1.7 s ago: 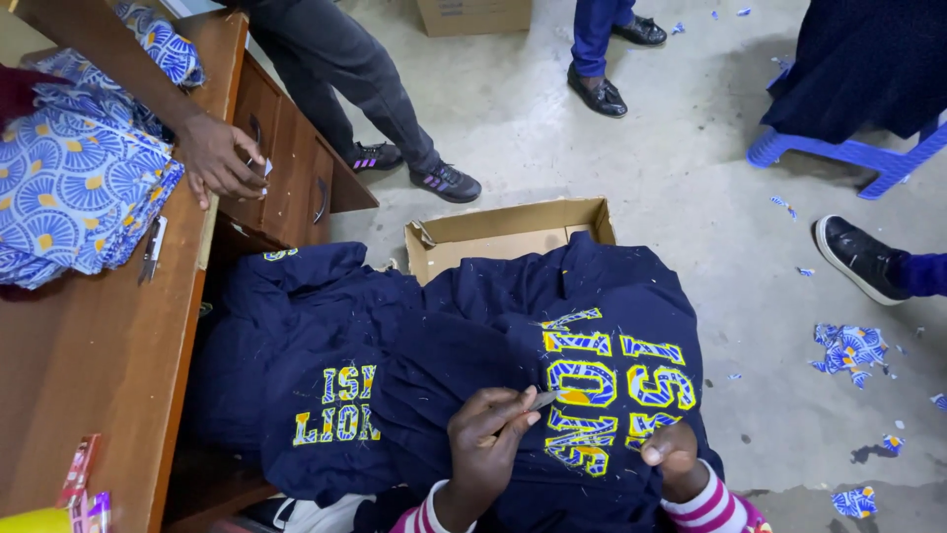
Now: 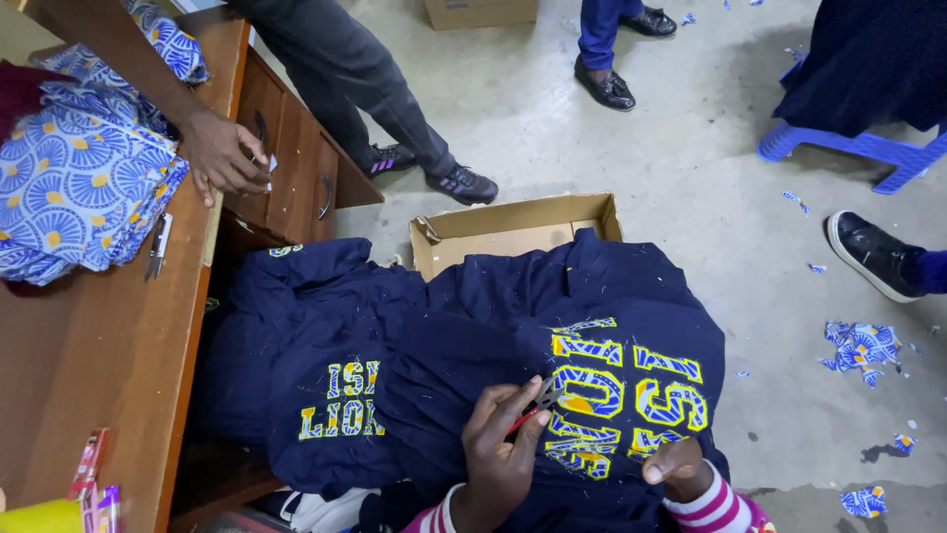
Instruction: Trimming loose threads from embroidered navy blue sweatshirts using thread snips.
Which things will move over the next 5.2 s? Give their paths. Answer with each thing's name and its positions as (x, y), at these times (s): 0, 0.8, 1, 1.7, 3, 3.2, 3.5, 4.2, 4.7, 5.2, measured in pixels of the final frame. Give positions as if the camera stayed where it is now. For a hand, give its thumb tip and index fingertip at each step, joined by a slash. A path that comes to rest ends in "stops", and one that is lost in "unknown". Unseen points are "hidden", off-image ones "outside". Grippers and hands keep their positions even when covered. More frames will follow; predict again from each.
red-handled thread snips: (533, 409) (531, 406) (535, 398) (550, 402) (575, 420) stops
left hand: (548, 416)/(540, 383) (536, 413)/(532, 386) (535, 407)/(535, 388) (547, 416)/(555, 390) (586, 428)/(572, 395) stops

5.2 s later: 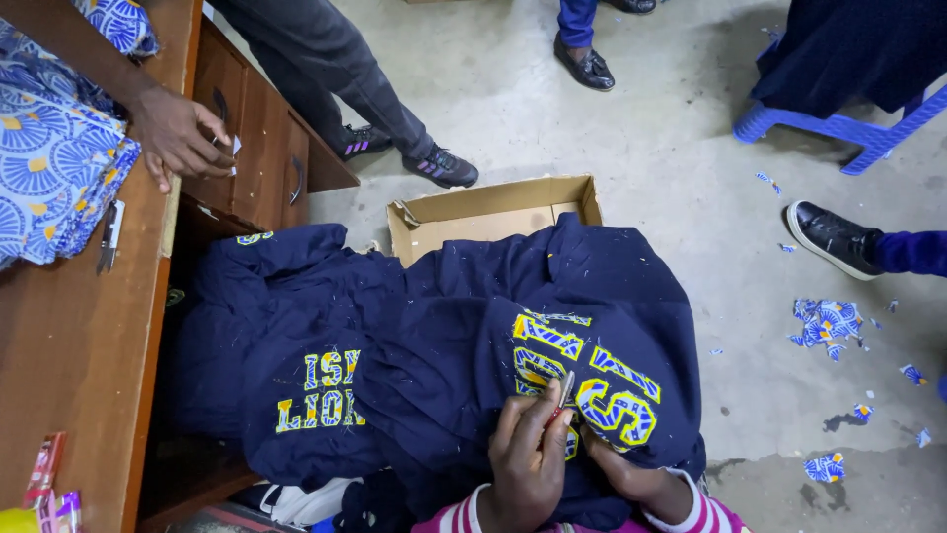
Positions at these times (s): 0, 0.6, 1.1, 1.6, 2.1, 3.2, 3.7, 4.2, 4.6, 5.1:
red-handled thread snips: (562, 403) (559, 401) (564, 395) (546, 411) (531, 403) (555, 388) (572, 392) (576, 397) (578, 395) (569, 393)
left hand: (566, 416)/(558, 386) (566, 413)/(554, 382) (565, 414)/(559, 382) (564, 419)/(573, 403) (555, 388)/(553, 343) (554, 403)/(551, 350) (567, 406)/(573, 373) (570, 410)/(578, 377) (571, 409)/(576, 372) (556, 409)/(575, 376)
right hand: (590, 442)/(589, 413) (592, 437)/(592, 402) (594, 433)/(586, 409) (627, 399)/(617, 368) (621, 423)/(606, 408) (613, 405)/(618, 355) (613, 412)/(617, 369) (611, 413)/(621, 371) (611, 418)/(619, 382) (615, 426)/(626, 379)

